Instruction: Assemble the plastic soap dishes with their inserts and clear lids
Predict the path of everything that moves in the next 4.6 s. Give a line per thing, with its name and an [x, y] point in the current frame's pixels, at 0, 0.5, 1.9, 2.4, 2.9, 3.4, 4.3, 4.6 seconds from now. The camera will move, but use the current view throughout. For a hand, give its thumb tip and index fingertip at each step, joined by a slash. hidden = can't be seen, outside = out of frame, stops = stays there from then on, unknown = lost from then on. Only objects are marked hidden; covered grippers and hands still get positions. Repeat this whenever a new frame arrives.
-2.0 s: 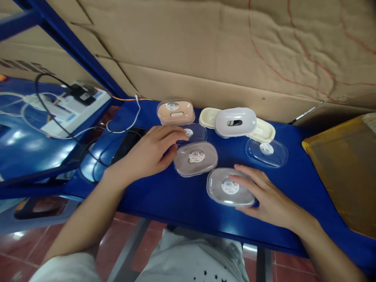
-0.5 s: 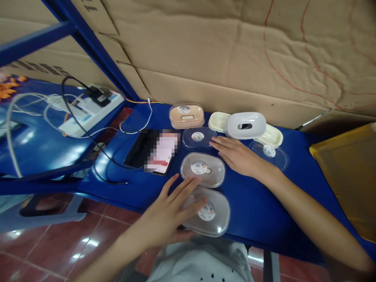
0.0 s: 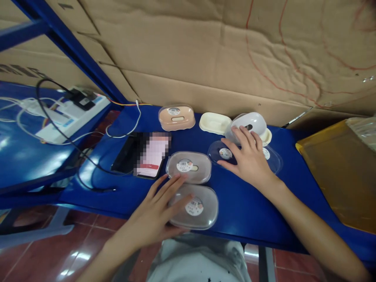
clear lid with sticker: [194, 207] [199, 166] [195, 161] stops
gray slotted soap dish insert: [194, 208] [199, 168] [195, 162] stops
clear lid with sticker: [189, 167] [193, 137] stops
gray slotted soap dish insert: [189, 168] [193, 139] stops
clear lid with sticker: [225, 154] [244, 175] [233, 191] [229, 201] [231, 201] [231, 204] [229, 201] [228, 201]
gray slotted soap dish insert: [247, 128] [259, 142] [262, 138] [262, 138] [262, 137] [261, 143] [236, 159] [240, 163]
cream soap dish base: [215, 123] [215, 123] [216, 123] [234, 158] [236, 162] [236, 162] [236, 162] hidden
left hand: [187, 221]/[194, 196] [191, 179]/[197, 158] [229, 207]/[238, 197] [227, 227]/[234, 205] [224, 219]/[236, 204] [228, 228]/[242, 204] [236, 232]/[239, 205] [232, 240]/[241, 212]
right hand: [221, 159]/[223, 142] [243, 179]/[237, 163] [224, 145]/[218, 134] [253, 173]/[240, 171] [249, 161]/[248, 149] [256, 156]/[265, 143] [241, 176]/[235, 163] [250, 177]/[239, 168]

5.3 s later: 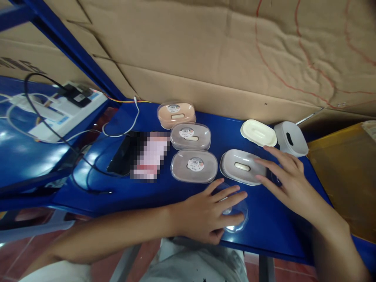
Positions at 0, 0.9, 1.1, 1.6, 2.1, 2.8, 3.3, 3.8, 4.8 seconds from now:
clear lid with sticker: [229, 210] [247, 206] [255, 176] [246, 165] [243, 168] [243, 165] [243, 160] [235, 137] [230, 126]
gray slotted soap dish insert: [243, 167] [243, 167] [243, 167] [245, 167] [242, 170] [243, 168] [242, 163] [235, 139] [229, 129]
clear lid with sticker: [301, 182] [301, 182] [301, 182] [301, 182] [301, 182] [301, 182] [301, 182] [302, 189] [313, 203]
cream soap dish base: [258, 133] [258, 133] [258, 133] [258, 133] [258, 133] [258, 133] [258, 133] [258, 133] [248, 167]
left hand: [223, 229]/[242, 217] [241, 240]/[239, 211] [237, 201]/[241, 171] [232, 178]/[243, 151] [228, 181]/[237, 156] [226, 173]/[240, 155] [231, 167]/[241, 160] [225, 142]/[231, 134] [237, 205]/[245, 189]
right hand: [260, 176]/[254, 163] [259, 225]/[249, 191] [265, 197]/[265, 169] [253, 183]/[253, 165] [251, 187]/[249, 167] [248, 182]/[249, 161] [240, 181]/[252, 148] [279, 173]/[280, 156] [279, 158]/[280, 144]

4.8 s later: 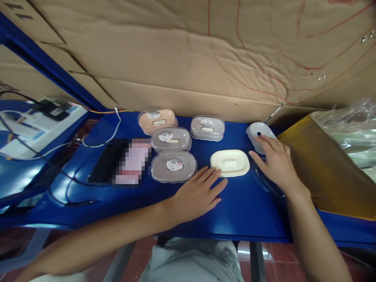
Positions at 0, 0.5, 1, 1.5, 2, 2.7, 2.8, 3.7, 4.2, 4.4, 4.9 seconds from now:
clear lid with sticker: [267, 180] [267, 180] [267, 180] [267, 180] [267, 180] [267, 180] [267, 180] [267, 180] [264, 185] [251, 166] [256, 159]
gray slotted soap dish insert: [261, 136] [255, 146] [229, 171] [224, 172] [220, 168] [218, 165] stops
cream soap dish base: [230, 163] [225, 173] [210, 176] hidden hidden hidden hidden hidden hidden hidden hidden
left hand: [219, 198]/[225, 182] [211, 188]/[216, 173] [203, 175]/[205, 172] [205, 180]/[207, 169] [201, 175]/[207, 169] [199, 174]/[206, 168] [198, 173]/[205, 168] [198, 174]/[204, 169] [197, 175]/[204, 168] [197, 175]/[203, 169] [200, 175]/[204, 167]
right hand: [252, 150]/[252, 138] [249, 154]/[257, 137] [232, 186]/[225, 167] [226, 186]/[218, 170] [221, 183]/[213, 170] [219, 180]/[210, 168] [220, 179]/[210, 167] [219, 184]/[206, 169] [256, 190]/[250, 165] [252, 181]/[248, 156] [258, 172]/[260, 150]

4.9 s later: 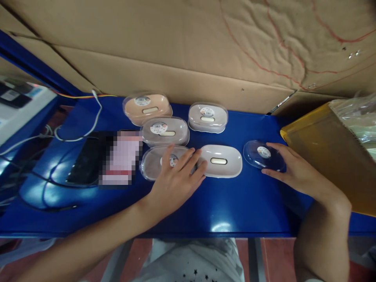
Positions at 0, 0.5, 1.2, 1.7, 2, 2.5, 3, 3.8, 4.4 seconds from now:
clear lid with sticker: [161, 162] [161, 162] [161, 162] [161, 162] [161, 162] [161, 162] [161, 162] [161, 162] [172, 164]
gray slotted soap dish insert: [160, 164] [160, 164] [160, 164] [160, 164] [160, 164] [160, 164] [160, 164] [160, 164] [172, 166]
clear lid with sticker: [264, 155] [230, 162] [219, 161] [219, 161] [218, 161] [217, 160] [215, 158] [215, 158] [246, 132]
gray slotted soap dish insert: [219, 161] [220, 163] [220, 163] [220, 164] [219, 163] [218, 162] [216, 161] [216, 161] [246, 136]
left hand: [202, 172]/[206, 164] [203, 171]/[208, 153] [205, 173]/[208, 154] [205, 172]/[208, 155] [204, 172]/[207, 156] [204, 172]/[206, 157] [203, 170]/[206, 153] [201, 168]/[205, 153] [169, 147]/[168, 135]
right hand: [263, 168]/[265, 144] [234, 181]/[235, 149] [225, 179]/[226, 150] [226, 179]/[227, 150] [226, 180]/[223, 152] [224, 178]/[220, 152] [222, 175]/[223, 149] [223, 173]/[216, 155] [248, 147]/[251, 131]

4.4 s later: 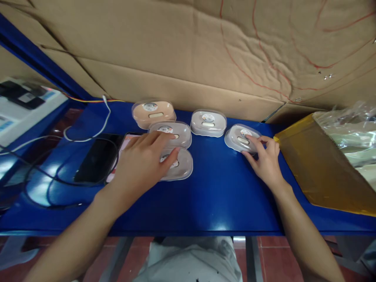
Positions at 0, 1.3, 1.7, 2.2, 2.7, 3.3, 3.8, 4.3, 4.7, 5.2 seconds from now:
clear lid with sticker: [176, 164] [217, 168] [226, 154] [233, 149] stops
gray slotted soap dish insert: [176, 166] [211, 182] [211, 182] [212, 178] [211, 172] [212, 162] [205, 160] [209, 166] [211, 170] [211, 170]
cream soap dish base: hidden hidden hidden hidden [210, 190] [211, 188] [208, 196] [209, 208] stops
clear lid with sticker: [172, 133] [172, 133] [172, 133] [172, 133] [172, 133] [172, 133] [172, 133] [172, 134] [170, 124] [177, 128]
clear lid with sticker: [243, 137] [244, 128] stops
gray slotted soap dish insert: [243, 140] [243, 131] stops
left hand: [175, 148]/[173, 138] [205, 196]/[214, 167] [201, 199]/[211, 186] [206, 197]/[213, 183] [206, 189]/[210, 177] [206, 206]/[203, 203] [208, 221]/[199, 218] [172, 147]/[172, 125] [178, 140]/[172, 125] [180, 143]/[177, 146]
right hand: [244, 151]/[247, 137] [224, 188]/[221, 163] [227, 169]/[227, 151] [231, 173]/[224, 160] [217, 195]/[212, 176] [220, 186]/[217, 169] [221, 182]/[216, 169] [222, 185]/[216, 174] [223, 179]/[219, 170] [223, 177]/[218, 170]

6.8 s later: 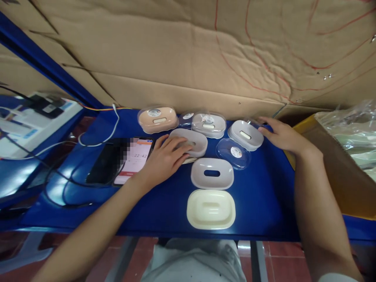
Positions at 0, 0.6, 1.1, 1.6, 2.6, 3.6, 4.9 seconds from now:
clear lid with sticker: [209, 123] [209, 123] [209, 123] [209, 123] [211, 114] hidden [203, 113]
gray slotted soap dish insert: [209, 126] [209, 126] [209, 126] [209, 126] [209, 126] [210, 127] [224, 159]
gray slotted soap dish insert: [246, 136] [240, 132] [245, 133] [249, 137] [265, 151] stops
peach soap dish with clear lid: [158, 120] [158, 120] [158, 120] [158, 120] [158, 120] [159, 119] [199, 140]
left hand: [187, 154]/[193, 148] [187, 155]/[192, 151] [188, 156]/[193, 152] [189, 157]/[194, 152] [188, 157]/[193, 153] [168, 133]/[170, 121] [202, 153]/[198, 127]

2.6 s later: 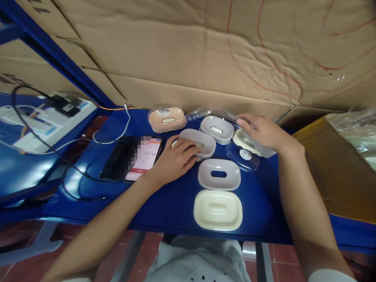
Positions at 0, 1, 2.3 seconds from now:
gray slotted soap dish insert: [217, 129] [217, 127] [233, 159]
peach soap dish with clear lid: [167, 119] [169, 119] [207, 139]
left hand: [196, 156]/[201, 152] [177, 132]/[179, 121] [210, 152]/[207, 127]
right hand: [238, 122]/[234, 119] [225, 131]/[220, 128] [219, 147]/[213, 124]

